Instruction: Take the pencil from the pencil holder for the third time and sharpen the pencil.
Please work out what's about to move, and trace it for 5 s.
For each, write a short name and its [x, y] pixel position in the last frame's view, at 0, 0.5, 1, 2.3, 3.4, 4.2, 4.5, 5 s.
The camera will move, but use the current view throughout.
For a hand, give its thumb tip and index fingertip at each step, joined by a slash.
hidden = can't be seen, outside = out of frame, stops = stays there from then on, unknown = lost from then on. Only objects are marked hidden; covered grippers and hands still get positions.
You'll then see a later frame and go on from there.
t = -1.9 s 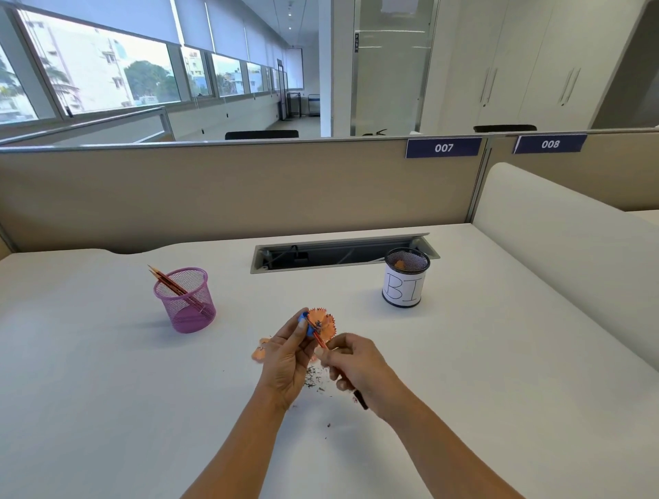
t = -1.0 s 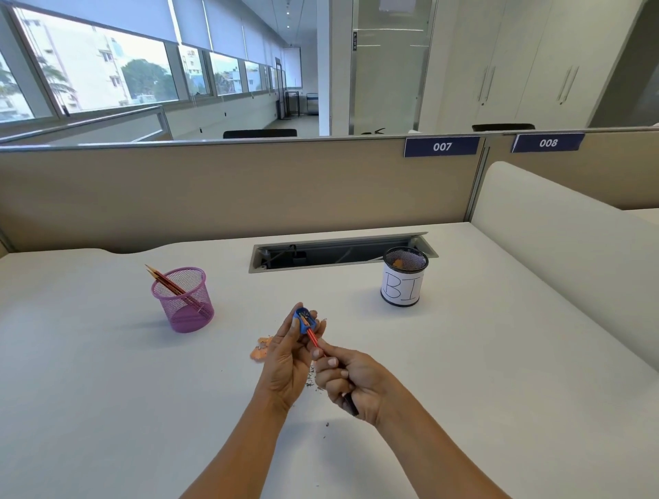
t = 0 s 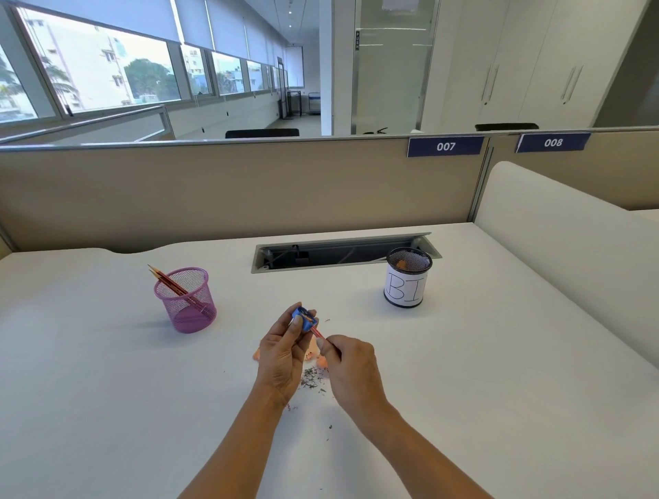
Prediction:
red and black pencil: [329, 348] [333, 365] [327, 369] [325, 365] [342, 369] [342, 372] [336, 369] [240, 270]
blue pencil sharpener: [304, 319] [306, 319] [304, 323] [305, 321] [289, 356] [280, 356] [262, 352] [236, 355]
left hand: [309, 320]/[309, 308] [307, 327]/[313, 309] [304, 332]/[310, 309] [303, 316]/[309, 309] [294, 364]/[293, 345] [285, 361]/[284, 342] [271, 359]/[264, 343] [245, 362]/[238, 349]
right hand: [318, 332]/[325, 363] [317, 336]/[315, 357] [312, 341]/[313, 358] [312, 338]/[307, 353] [329, 352]/[322, 368] [329, 355]/[325, 371] [323, 351]/[315, 361] [234, 267]/[236, 259]

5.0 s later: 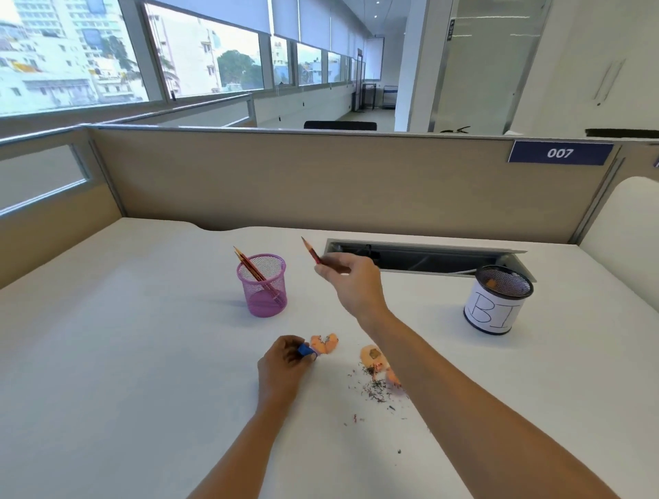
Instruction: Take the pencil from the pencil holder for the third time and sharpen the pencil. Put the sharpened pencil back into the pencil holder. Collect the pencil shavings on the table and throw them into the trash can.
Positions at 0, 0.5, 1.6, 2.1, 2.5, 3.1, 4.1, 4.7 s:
red and black pencil: [324, 268] [260, 259] [256, 275] stops
blue pencil sharpener: [305, 350] [306, 349] [350, 362] [431, 350] [455, 391] hidden [458, 391] [458, 391]
left hand: [313, 359]/[307, 345] [310, 359]/[307, 345] [344, 373]/[337, 332] [333, 368]/[322, 333] [327, 359]/[307, 334] [328, 360]/[309, 336] [336, 354]/[316, 331] [336, 353]/[316, 331]
right hand: [319, 263]/[319, 255] [257, 253]/[257, 250] [350, 366]/[343, 349] [430, 340]/[431, 339] [450, 370]/[456, 372] [429, 386]/[423, 388] [490, 281]/[491, 281] [392, 388]/[389, 353]

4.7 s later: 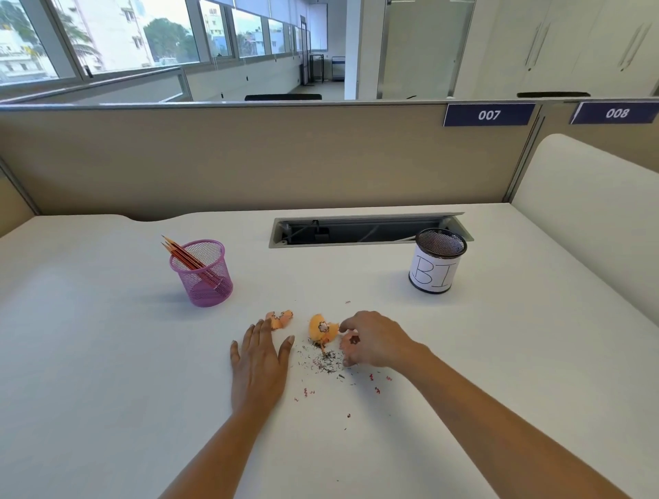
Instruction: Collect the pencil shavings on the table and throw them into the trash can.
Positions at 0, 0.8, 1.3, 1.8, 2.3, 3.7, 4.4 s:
curled pencil shaving: [279, 319] [279, 319] [279, 319] [279, 319] [279, 319] [279, 329] [373, 269]
pair of round pencil shavings: [334, 333] [309, 332] [312, 332] [396, 256] [424, 236] hidden hidden
left hand: [285, 332]/[264, 313] [284, 332]/[264, 312] [284, 332]/[264, 313] [285, 333]/[264, 314] [286, 333]/[265, 315] [256, 335]/[250, 314] [264, 334]/[258, 313]
right hand: [342, 358]/[340, 325] [296, 341]/[308, 308] [318, 328]/[309, 316] [397, 255]/[396, 246] [427, 236]/[431, 236] [295, 332]/[290, 338] [382, 261]/[373, 259]

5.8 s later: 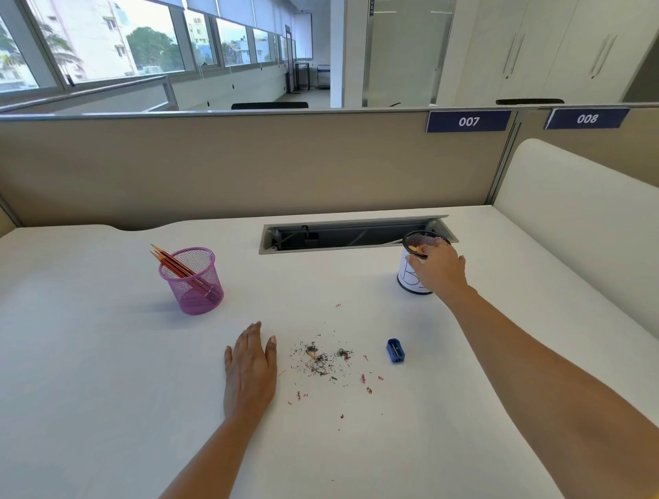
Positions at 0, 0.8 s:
right hand: [411, 253]/[423, 248] [394, 358]/[392, 350]

